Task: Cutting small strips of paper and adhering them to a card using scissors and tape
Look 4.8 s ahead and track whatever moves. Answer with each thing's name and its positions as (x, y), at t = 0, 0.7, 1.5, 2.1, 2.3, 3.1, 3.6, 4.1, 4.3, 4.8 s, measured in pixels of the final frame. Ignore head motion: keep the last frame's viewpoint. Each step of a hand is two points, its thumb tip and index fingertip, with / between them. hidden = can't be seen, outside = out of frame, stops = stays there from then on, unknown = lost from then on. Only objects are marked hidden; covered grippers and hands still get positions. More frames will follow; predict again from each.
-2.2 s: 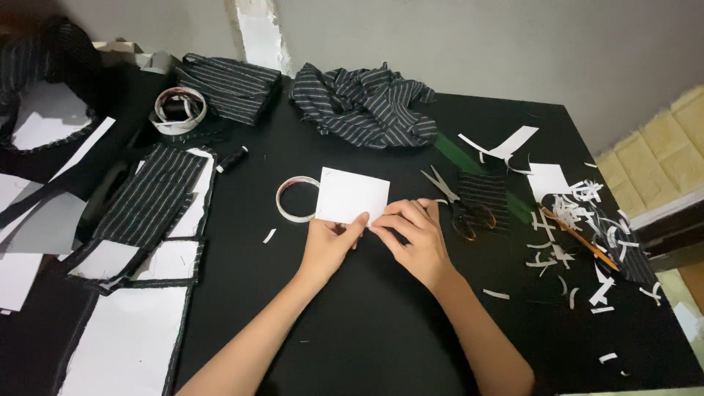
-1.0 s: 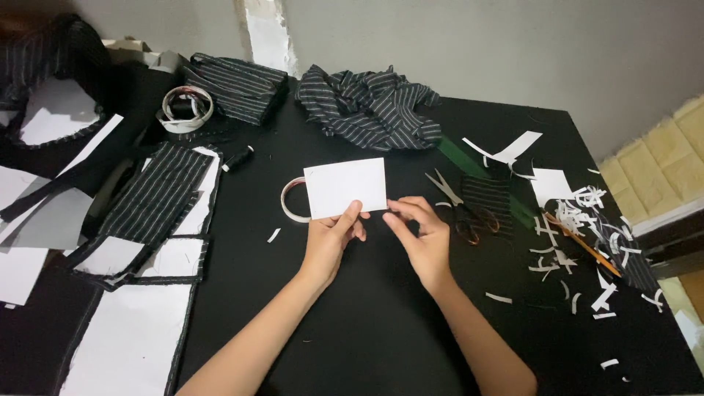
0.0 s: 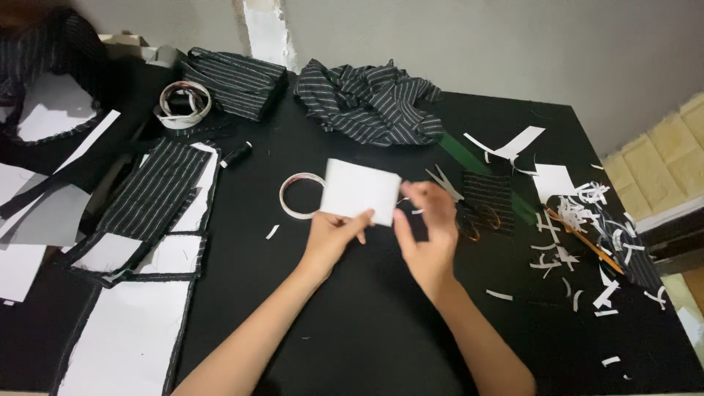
white paper card: (360, 192) (383, 211) (392, 218) (387, 218) (386, 220) (382, 219) (377, 226) (372, 211) (376, 210) (346, 196)
left hand: (375, 211)/(371, 228) (357, 199)/(367, 205) (381, 227)/(384, 220) (379, 226)/(386, 223) (380, 228)/(387, 224) (362, 214)/(370, 195) (364, 216)/(374, 204) (397, 226)/(384, 215) (400, 242)/(385, 214) (369, 210)/(373, 215)
right hand: (398, 209)/(403, 189) (404, 203)/(407, 199) (383, 216)/(382, 216) (384, 216)/(385, 216) (390, 218)/(388, 219) (477, 178)/(479, 183) (398, 209)/(397, 197) (404, 209)/(402, 206) (408, 206)/(403, 204) (393, 214)/(391, 208)

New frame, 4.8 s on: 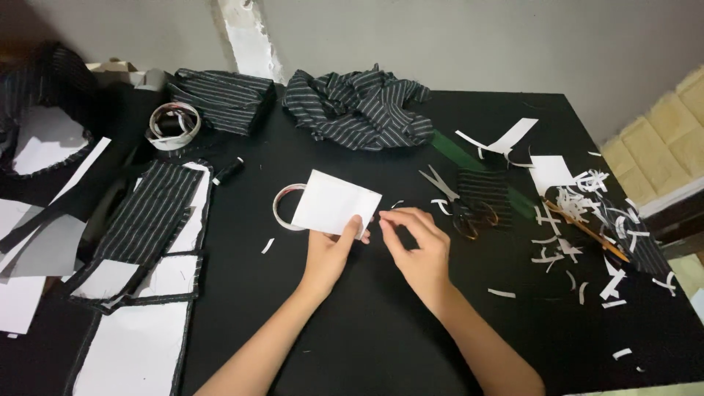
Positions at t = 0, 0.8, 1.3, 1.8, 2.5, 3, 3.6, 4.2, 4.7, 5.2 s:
white paper card: (336, 205) (349, 213) (344, 206) (354, 213) (331, 199) (348, 193) (363, 195) (373, 196) (373, 207) (371, 203)
left hand: (359, 217)/(364, 222) (372, 234)/(360, 254) (373, 226)/(365, 248) (373, 236)/(360, 255) (348, 212)/(362, 232) (363, 216)/(372, 234) (365, 219)/(372, 233) (373, 229)/(370, 246) (375, 236)/(368, 249) (379, 234)/(373, 252)
right hand: (383, 220)/(381, 214) (384, 229)/(381, 228) (380, 224)/(377, 221) (382, 228)/(379, 231) (479, 179)/(484, 185) (373, 228)/(374, 221) (397, 218)/(396, 207) (385, 220)/(389, 218) (382, 227)/(380, 228) (389, 226)/(386, 226)

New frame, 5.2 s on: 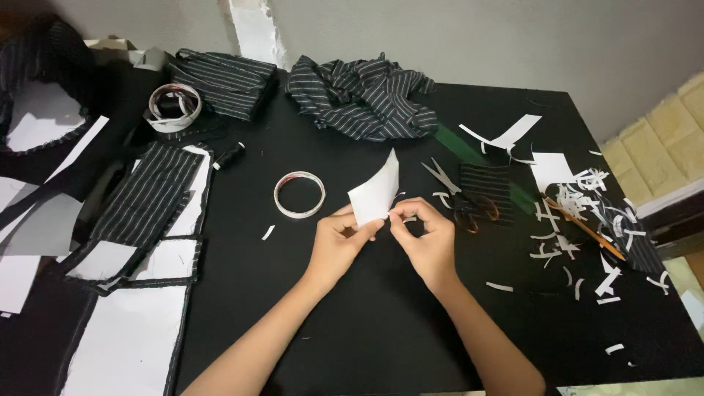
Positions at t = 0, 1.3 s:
white paper card: (376, 192) (398, 220)
left hand: (383, 224)/(376, 241) (379, 223)/(384, 217)

